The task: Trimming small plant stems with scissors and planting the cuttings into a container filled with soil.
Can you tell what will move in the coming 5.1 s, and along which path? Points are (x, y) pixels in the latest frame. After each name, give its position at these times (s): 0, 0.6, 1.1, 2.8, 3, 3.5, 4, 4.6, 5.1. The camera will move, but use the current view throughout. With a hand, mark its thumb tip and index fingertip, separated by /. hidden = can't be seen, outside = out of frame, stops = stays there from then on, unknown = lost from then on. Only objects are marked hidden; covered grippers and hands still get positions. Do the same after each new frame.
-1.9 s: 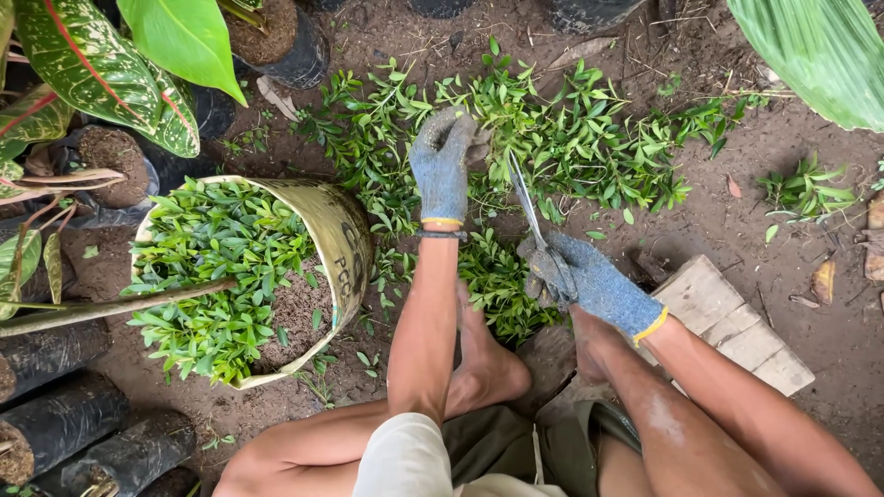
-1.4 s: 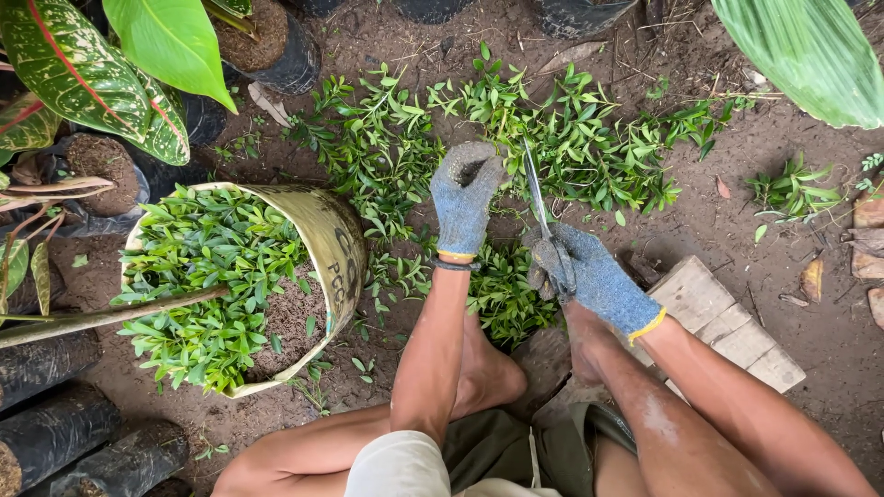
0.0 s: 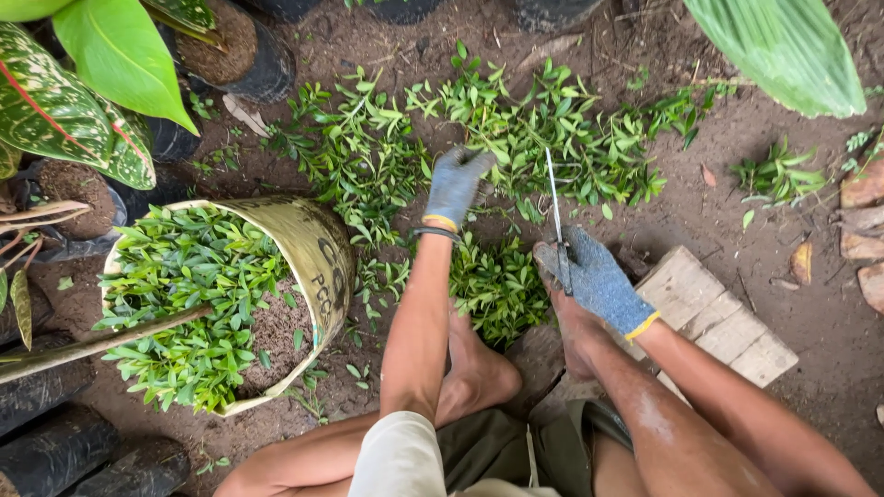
metal scissors: (558, 232) (537, 239) (552, 234) (559, 229) (563, 228) (564, 226) (558, 252) (587, 176) (668, 178)
long leafy branch: (504, 131) (504, 151) (505, 148) (537, 154) (541, 152) (535, 174) (525, 160) (539, 193) (608, 195)
left hand: (493, 156)/(485, 158) (496, 200)/(490, 176) (498, 206)/(497, 181) (509, 165)/(506, 154) (531, 180)/(502, 146) (523, 176)/(517, 178) (506, 161)/(503, 162) (525, 167)/(522, 165) (562, 138)/(565, 138)
right hand: (545, 262)/(545, 242) (534, 279)/(547, 269) (533, 266)/(551, 238) (548, 259)/(559, 237) (551, 258)/(557, 241) (588, 312)/(565, 275) (550, 279)/(571, 288) (552, 309)/(532, 251) (568, 300)/(547, 246)

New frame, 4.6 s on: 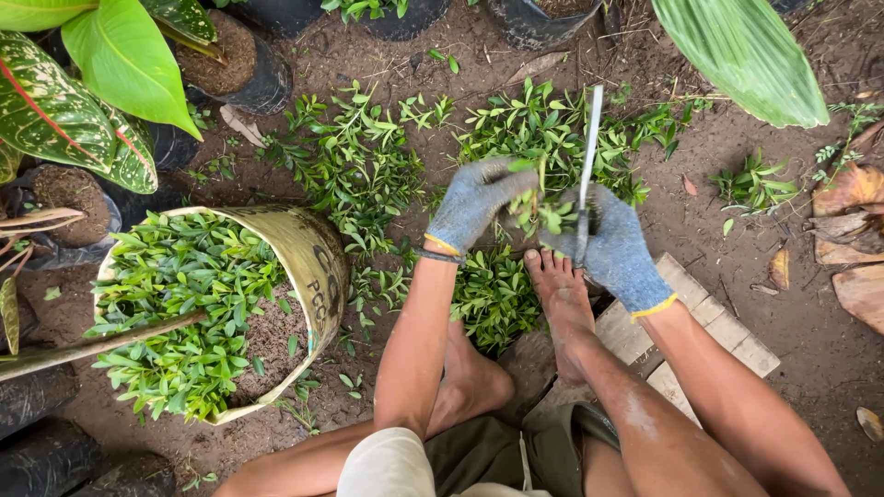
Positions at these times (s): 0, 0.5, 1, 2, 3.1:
metal scissors: (584, 186) (661, 192) (655, 222) (629, 201) (559, 201)
long leafy branch: (541, 200) (603, 206) (614, 196) hidden hidden
left hand: (529, 174)/(525, 172) (569, 147)/(570, 148) (599, 151)/(587, 130) (585, 232)/(575, 217) (490, 216)/(480, 194)
right hand: (545, 316)/(528, 258) (560, 307)/(541, 253) (611, 244)/(631, 227) (586, 245)/(601, 212) (551, 256)/(566, 248)

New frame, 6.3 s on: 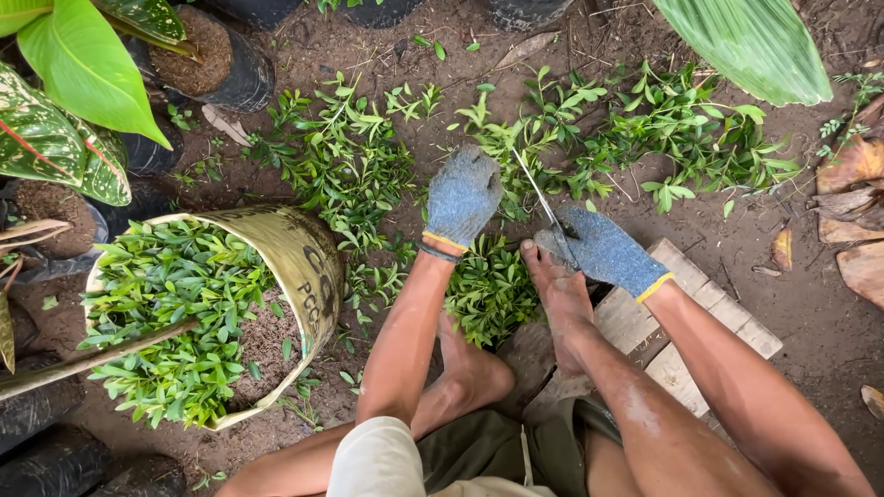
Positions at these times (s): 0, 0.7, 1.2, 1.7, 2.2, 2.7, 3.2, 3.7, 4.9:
metal scissors: (548, 213) (563, 205) (521, 250) (574, 172) (737, 166) (617, 210) (587, 230) (537, 240) (546, 231)
forked leafy stem: (500, 149) (513, 164) (507, 189) (519, 186) (714, 104) (726, 117) hidden hidden hidden
small light green sprig: hidden hidden hidden hidden hidden (545, 130) (532, 126) (499, 149) (483, 287)
left hand: (493, 175)/(493, 177) (495, 179)/(497, 179) (487, 193)/(479, 183) (508, 219)/(498, 212) (485, 250)/(481, 235) (560, 151)/(557, 131) (539, 137)/(531, 139) (496, 156)/(493, 163) (490, 281)/(477, 270)
right hand: (566, 303)/(554, 278) (547, 276)/(532, 240) (523, 279)/(524, 263) (538, 200)/(546, 189) (562, 242)/(564, 221) (552, 286)/(544, 251) (580, 288)/(568, 251) (545, 275)/(531, 268) (541, 264)/(549, 261)

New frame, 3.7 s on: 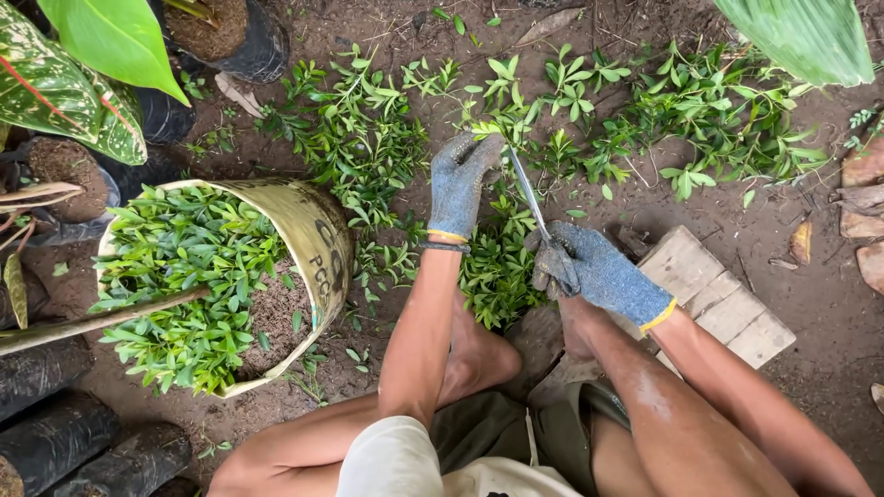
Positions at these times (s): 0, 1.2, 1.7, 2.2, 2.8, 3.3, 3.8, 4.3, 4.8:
metal scissors: (539, 221) (548, 215) (597, 211) (590, 203) (582, 206) (581, 205) (580, 209) (554, 223) (559, 236)
small light green sprig: (500, 130) (485, 270) hidden hidden hidden hidden hidden hidden hidden
left hand: (497, 136)/(495, 144) (493, 264)/(479, 254) (546, 153)/(552, 135) (545, 144)/(546, 147) (538, 149)/(537, 146) (537, 152)/(534, 146) (531, 148)/(528, 147) (528, 144)/(526, 140) (485, 234)/(484, 237)
right hand: (546, 255)/(533, 249) (543, 248)/(551, 245) (568, 253)/(569, 231) (552, 259)/(537, 233) (561, 287)/(537, 245) (562, 288)/(538, 238) (599, 235)/(601, 216) (562, 236)/(559, 234) (557, 248)/(559, 238)

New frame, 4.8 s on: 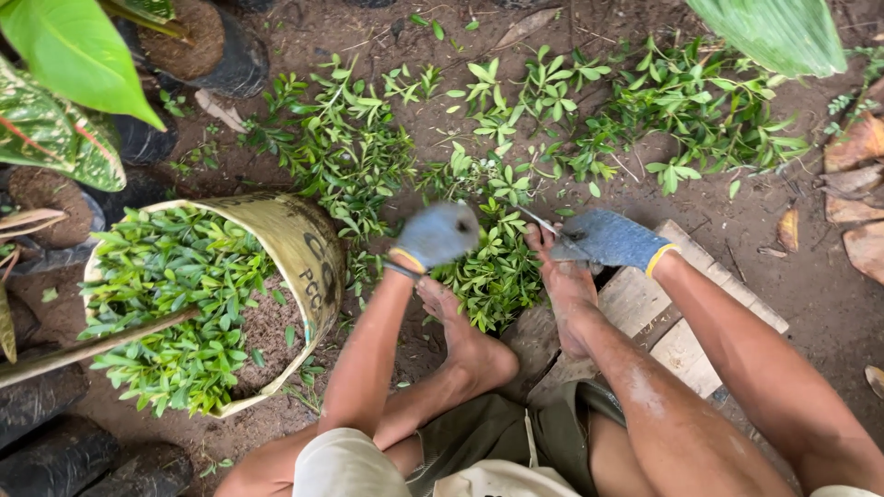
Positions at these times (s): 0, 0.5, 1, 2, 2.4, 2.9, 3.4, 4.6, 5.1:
metal scissors: (551, 229) (711, 172) (616, 176) (513, 218) (513, 218) (529, 219) (594, 183) (509, 223) (502, 214)
bunch of leafy branches: (702, 113) (723, 102) (674, 120) stops
thin leafy sprig: hidden (377, 119) (387, 116) (460, 150) (462, 145) (505, 182) hidden hidden hidden
short dark green sprig: hidden hidden hidden hidden hidden hidden (425, 157) (443, 165) (442, 187)
left hand: (476, 228)/(476, 231) (432, 149)/(427, 128) (399, 127)/(386, 121) (474, 159)/(462, 143) (472, 157)/(460, 146) (512, 189)/(501, 177) (450, 184)/(432, 175) (441, 172)/(437, 163) (444, 176)/(446, 168)
right hand: (548, 241)/(552, 231) (561, 263)/(550, 237) (539, 239)/(544, 217) (524, 249)/(515, 249) (515, 255)/(515, 260) (523, 240)/(521, 243) (563, 246)/(551, 234) (525, 254)/(526, 245) (494, 238)/(502, 239)

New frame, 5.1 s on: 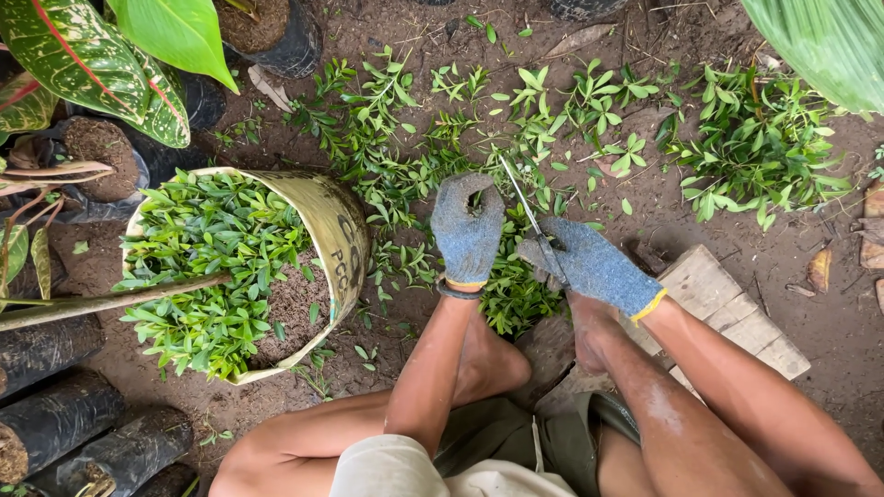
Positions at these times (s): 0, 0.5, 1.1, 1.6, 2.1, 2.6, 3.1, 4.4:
metal scissors: (536, 229) (532, 233) (543, 219) (624, 217) (562, 233) (543, 224) (544, 220) (585, 195)
short dark green sprig: (481, 196) (471, 198) (504, 205) (517, 274) hidden hidden hidden hidden
small green stem cutting: hidden hidden hidden hidden (445, 131) (501, 152) (501, 174) (518, 205)
left hand: (483, 185)/(487, 177) (471, 187)/(474, 179) (508, 194)/(517, 185) (522, 265)/(524, 245) (451, 143)/(451, 138) (498, 156)/(495, 151) (503, 171)/(499, 166) (521, 215)/(509, 219)
right hand: (526, 253)/(532, 254) (530, 260)/(529, 259) (537, 247)/(544, 250) (607, 239)/(611, 233) (556, 272)/(555, 241) (534, 257)/(544, 250) (542, 253)/(541, 245) (558, 247)/(564, 267)

